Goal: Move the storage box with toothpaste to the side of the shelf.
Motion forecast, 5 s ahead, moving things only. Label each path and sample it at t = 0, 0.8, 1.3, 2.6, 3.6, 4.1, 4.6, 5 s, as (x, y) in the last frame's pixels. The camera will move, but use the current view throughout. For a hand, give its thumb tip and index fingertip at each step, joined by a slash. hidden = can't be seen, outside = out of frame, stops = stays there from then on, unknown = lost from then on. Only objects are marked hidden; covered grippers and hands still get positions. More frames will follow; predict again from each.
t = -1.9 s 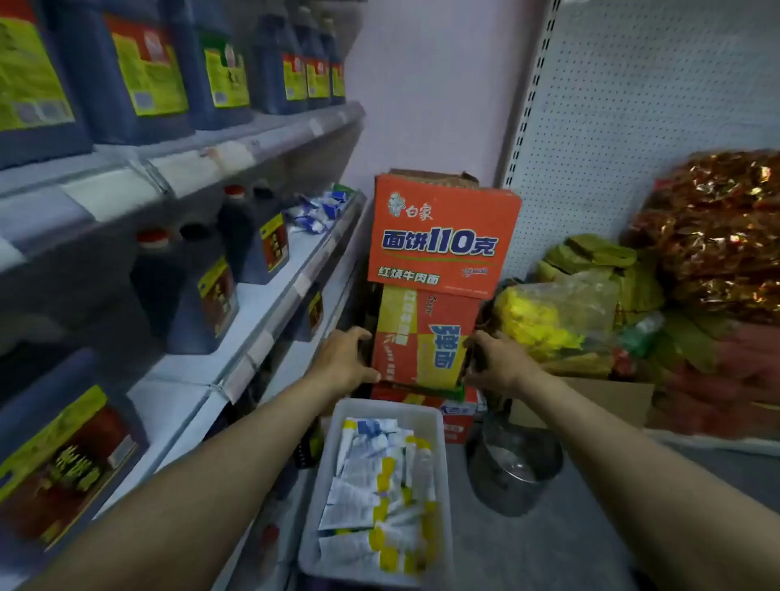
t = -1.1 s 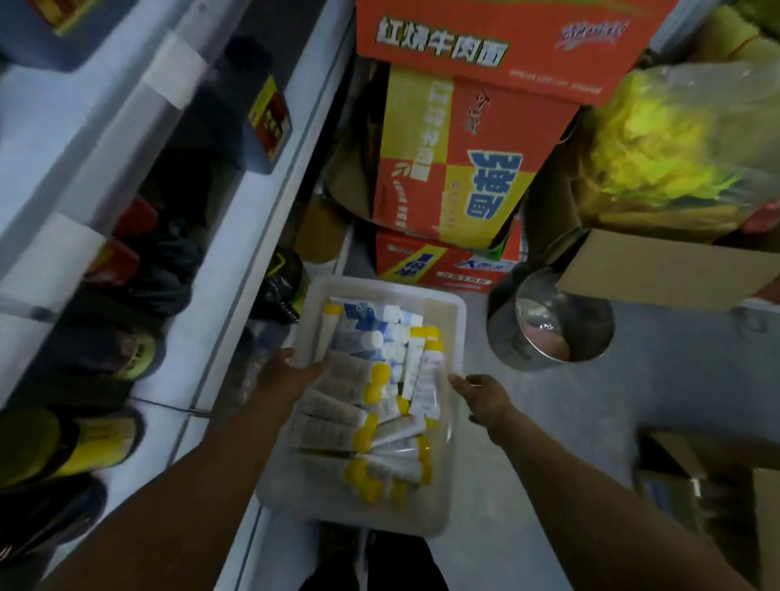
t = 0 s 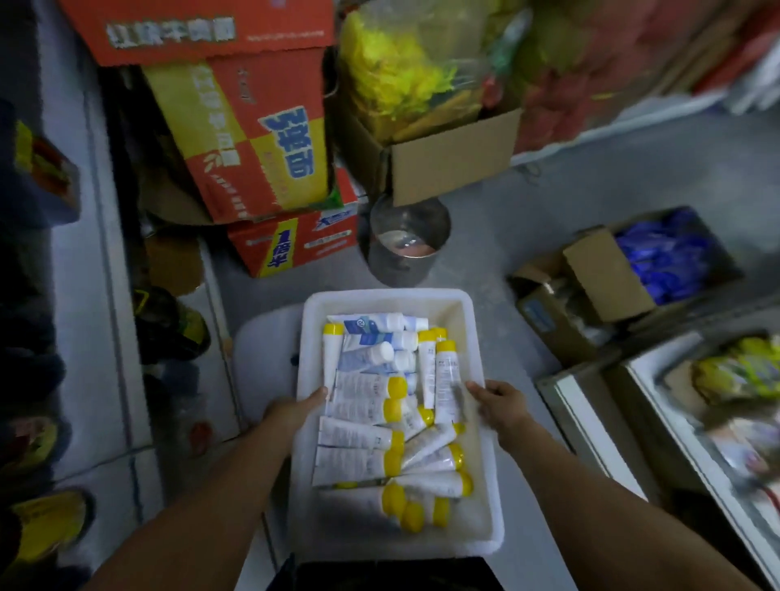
white plastic storage box: (394, 420) outside outside hidden hidden hidden hidden hidden
white toothpaste tube with yellow cap: (357, 464) outside outside hidden hidden hidden hidden hidden
white toothpaste tube with yellow cap: (361, 436) outside outside hidden hidden hidden hidden hidden
white toothpaste tube with yellow cap: (364, 409) outside outside hidden hidden hidden hidden hidden
white toothpaste tube with yellow cap: (369, 386) outside outside hidden hidden hidden hidden hidden
white toothpaste tube with yellow cap: (362, 503) outside outside hidden hidden hidden hidden hidden
left hand: (324, 390)/(311, 410) outside outside unknown
right hand: (466, 386)/(478, 396) outside outside unknown

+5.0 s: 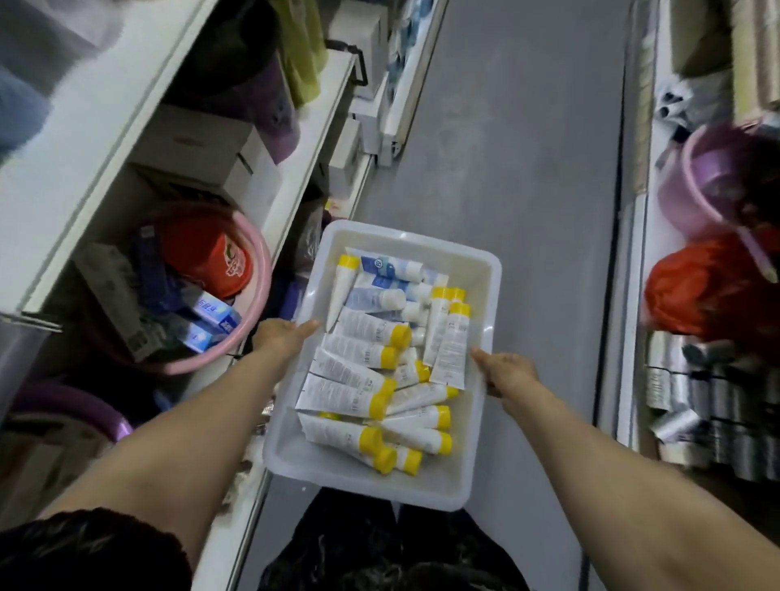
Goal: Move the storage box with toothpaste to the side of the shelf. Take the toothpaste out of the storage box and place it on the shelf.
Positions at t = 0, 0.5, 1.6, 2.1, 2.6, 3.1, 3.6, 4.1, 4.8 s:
white plastic storage box: (388, 362) (376, 335) (378, 331) (379, 330) (379, 330) (379, 330) (379, 330) (379, 330) hidden
white toothpaste tube with yellow cap: (341, 398) (335, 360) (334, 360) (334, 360) (328, 360) (327, 364) (318, 341) (115, 213) hidden
white toothpaste tube with yellow cap: (352, 372) (346, 335) (340, 337) (340, 337) (335, 334) (338, 340) (364, 325) (285, 176) hidden
white toothpaste tube with yellow cap: (361, 351) (354, 315) (346, 317) (346, 317) (346, 317) (346, 317) hidden hidden hidden
white toothpaste tube with yellow cap: (372, 329) (365, 300) (358, 303) (358, 303) (358, 303) (358, 303) hidden hidden hidden
white toothpaste tube with yellow cap: (340, 434) (333, 382) (335, 387) (335, 387) (335, 387) (335, 387) (335, 387) (335, 387) hidden
left hand: (325, 317)/(304, 337) (315, 289)/(304, 305) (315, 292)/(292, 301) (335, 345)/(329, 371) (326, 348)/(328, 366) (329, 346)/(332, 361) (328, 330)/(337, 342) (170, 257)/(152, 234) unknown
right hand: (467, 351)/(484, 368) (441, 314)/(455, 332) (432, 310)/(453, 313) (353, 327)/(366, 341) (343, 334)/(355, 342) (337, 340)/(349, 355) (363, 338)/(365, 350) (288, 261)/(279, 246) unknown

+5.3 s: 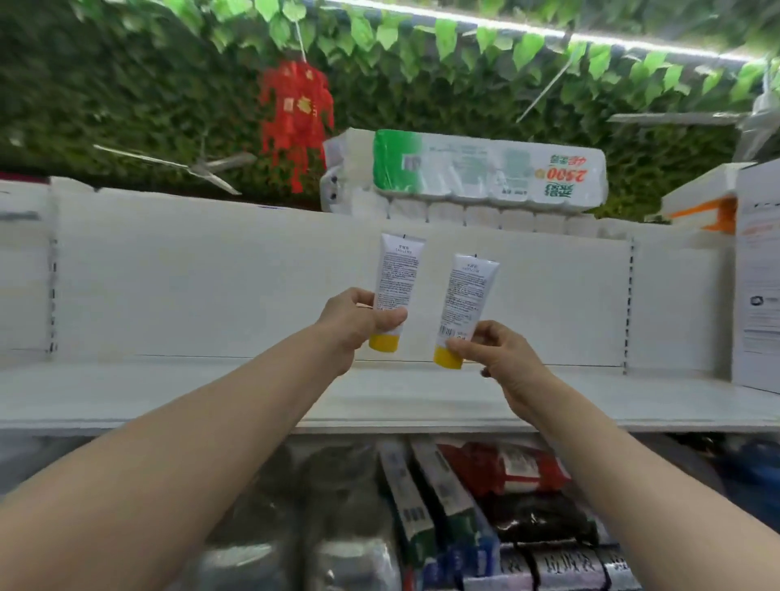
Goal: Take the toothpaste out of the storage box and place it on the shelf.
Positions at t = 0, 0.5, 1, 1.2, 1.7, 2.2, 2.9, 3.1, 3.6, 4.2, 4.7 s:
white toothpaste tube with yellow cap: (395, 290) (229, 277) (120, 277) (92, 280) (71, 311) (79, 323) (75, 324) (74, 322) (74, 323) (75, 324) (52, 321)
white toothpaste tube with yellow cap: (464, 310) (307, 291) (195, 286) (169, 286) (123, 314) (119, 324) (120, 323) (119, 322) (112, 322) stops
left hand: (407, 309)/(386, 301) (244, 293)/(225, 287) (130, 294)/(117, 285) (103, 297)/(85, 287) (83, 328)/(54, 318) (86, 339)/(68, 330) (81, 341)/(68, 331) (80, 340)/(66, 330) (80, 341)/(67, 331) (80, 342)/(69, 332) (63, 303)/(40, 300)
right hand: (450, 341)/(457, 332) (290, 326)/(306, 316) (181, 318)/(203, 307) (147, 319)/(176, 308) (100, 340)/(133, 333) (97, 349)/(130, 343) (94, 347)/(134, 342) (94, 348)/(134, 343) (86, 348)/(131, 343) (85, 348)/(130, 347) (133, 324)/(172, 308)

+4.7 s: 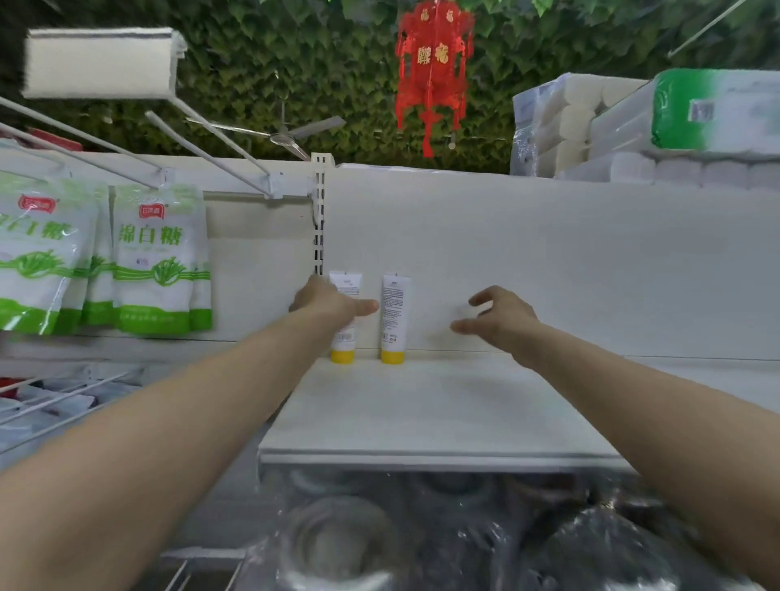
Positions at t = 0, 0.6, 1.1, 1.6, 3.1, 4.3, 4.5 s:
left hand: (380, 301)/(336, 295) outside unknown
right hand: (451, 324)/(471, 303) outside unknown

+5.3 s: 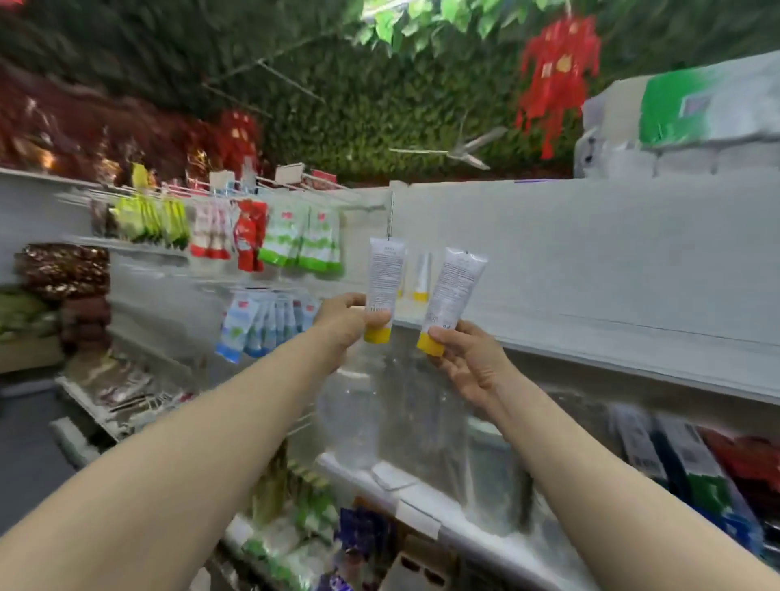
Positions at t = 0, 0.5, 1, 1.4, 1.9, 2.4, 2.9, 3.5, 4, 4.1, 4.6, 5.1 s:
white toothpaste tube with yellow cap: (383, 289) (365, 249) (379, 264) (387, 270) stops
white toothpaste tube with yellow cap: (451, 301) (426, 262) (412, 270) stops
left hand: (391, 314)/(381, 304) (371, 266)/(363, 261) (382, 279)/(374, 274) (389, 283)/(386, 279) (391, 283)/(382, 279) (389, 283)/(380, 278) stops
right hand: (428, 336)/(429, 323) (410, 286)/(426, 278) (399, 285)/(416, 282) (398, 288)/(415, 284) (400, 288)/(416, 286) (399, 288)/(411, 287) (400, 289)/(414, 288) (398, 290)/(406, 288) (400, 290)/(410, 290) stops

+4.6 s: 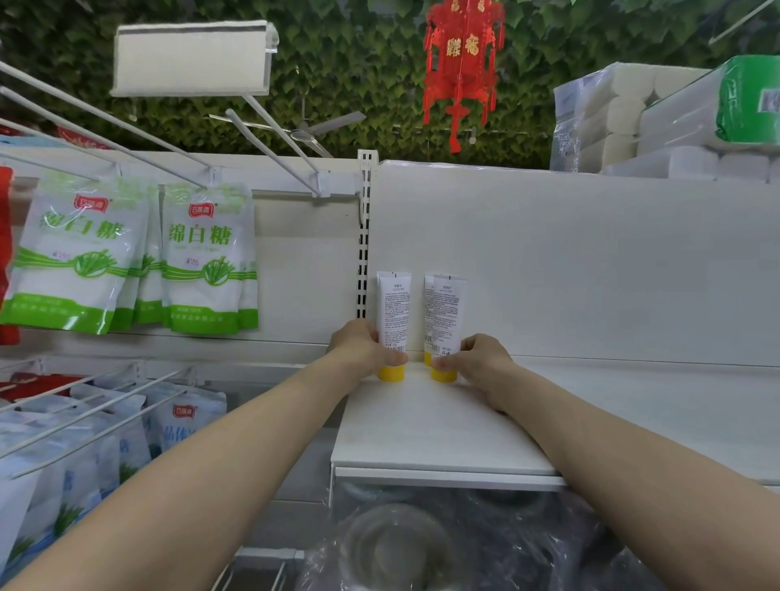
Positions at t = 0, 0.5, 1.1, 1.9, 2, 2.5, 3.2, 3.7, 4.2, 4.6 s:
left hand: (408, 356)/(384, 343) (407, 355)/(384, 343) (412, 332)/(360, 315) outside outside unknown
right hand: (431, 364)/(448, 357) (428, 361)/(451, 354) (453, 356)/(481, 341) outside unknown

